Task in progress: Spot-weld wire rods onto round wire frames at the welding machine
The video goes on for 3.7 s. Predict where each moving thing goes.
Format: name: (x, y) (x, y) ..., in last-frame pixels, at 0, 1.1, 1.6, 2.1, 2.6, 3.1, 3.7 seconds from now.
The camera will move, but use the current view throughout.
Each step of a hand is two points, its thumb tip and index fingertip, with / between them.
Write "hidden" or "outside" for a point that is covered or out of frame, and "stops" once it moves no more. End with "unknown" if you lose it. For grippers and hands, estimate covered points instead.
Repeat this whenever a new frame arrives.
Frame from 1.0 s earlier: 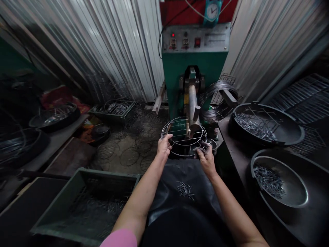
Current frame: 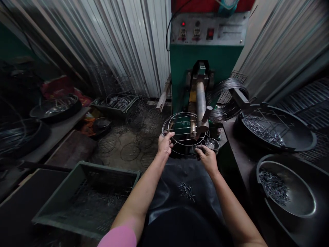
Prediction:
right hand: (195, 148)/(195, 149) (198, 145)/(197, 145) (200, 143)/(200, 143) (210, 177)/(207, 173) (208, 168)/(210, 167) (197, 151)/(195, 151) (197, 149)/(195, 149)

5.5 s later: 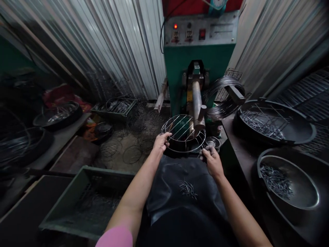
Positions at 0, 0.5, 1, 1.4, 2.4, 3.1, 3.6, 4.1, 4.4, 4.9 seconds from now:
round wire rack frame: (184, 133) (185, 132) (185, 132) (185, 132) (182, 134) (185, 133) (186, 131) (186, 133) (186, 132) (178, 139)
right hand: (203, 148)/(204, 148) (195, 147)/(194, 147) (195, 145)/(195, 145) (195, 142)/(194, 142) (188, 148)/(187, 148) (195, 147)/(194, 148) (196, 144)/(194, 145) (198, 148)/(197, 145) (197, 188)/(197, 187) (192, 190)/(192, 188)

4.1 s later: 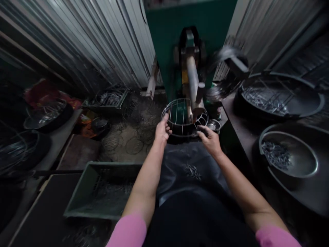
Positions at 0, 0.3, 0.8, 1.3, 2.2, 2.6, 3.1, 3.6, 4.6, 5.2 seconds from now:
round wire rack frame: (185, 118) (185, 117) (177, 124) stops
handful of short wire rods: hidden hidden hidden (190, 170) (214, 157) (217, 163) (216, 161) (217, 159) (219, 163) (216, 161)
right hand: (198, 132)/(197, 129) (201, 169)/(200, 169) (195, 172)/(195, 170) (194, 174)/(192, 174) (215, 161)/(212, 160) (217, 164)/(215, 162) (214, 165)/(214, 167) (217, 162)/(215, 159) (220, 163)/(221, 163) (216, 158)/(216, 158)

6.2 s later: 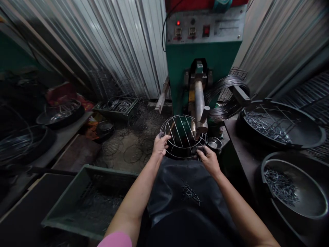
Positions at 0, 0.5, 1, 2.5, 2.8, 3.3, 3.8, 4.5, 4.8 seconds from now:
handful of short wire rods: (198, 149) (198, 150) (199, 146) (215, 174) (217, 176) (198, 153) (198, 151) (199, 145) (211, 155)
left hand: (171, 136)/(164, 133) (171, 136)/(165, 133) (173, 133)/(166, 133) (172, 129)/(169, 131) (169, 135)/(165, 136) (173, 138)/(167, 138) (175, 136)/(168, 135) (175, 132)/(170, 134) (175, 132)/(170, 135)
right hand: (196, 150)/(196, 151) (197, 150)/(197, 150) (198, 146)/(198, 146) (215, 177)/(213, 173) (215, 176)/(217, 176) (198, 154)/(197, 153) (197, 151)/(195, 152) (197, 144)/(197, 145) (210, 154)/(208, 152)

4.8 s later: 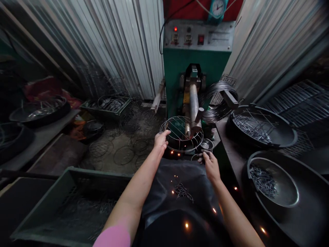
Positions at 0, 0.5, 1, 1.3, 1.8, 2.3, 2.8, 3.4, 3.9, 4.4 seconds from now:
handful of short wire rods: (204, 154) (207, 175) (208, 173) (206, 177) (191, 151) (191, 147) (192, 147) (192, 146) (206, 164) (211, 182)
right hand: (203, 152)/(201, 151) (206, 175)/(204, 174) (207, 172)/(206, 171) (205, 174)/(205, 175) (189, 151)/(189, 151) (190, 146)/(190, 146) (190, 147)/(190, 147) (191, 145)/(190, 145) (205, 163)/(203, 163) (212, 181)/(209, 179)

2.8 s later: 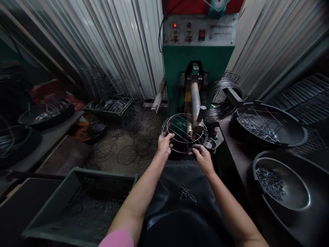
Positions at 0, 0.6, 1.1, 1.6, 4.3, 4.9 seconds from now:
handful of short wire rods: (194, 148) (194, 146) (209, 165) (214, 184) (218, 190) (215, 183)
left hand: (173, 134)/(167, 133) (174, 133)/(168, 134) (174, 132)/(168, 135) (174, 133)/(168, 137) (164, 127)/(164, 132) (170, 132)/(165, 134)
right hand: (192, 147)/(192, 148) (193, 146)/(192, 146) (208, 165)/(206, 164) (216, 183)/(212, 180) (219, 188)/(216, 185) (216, 182)/(214, 182)

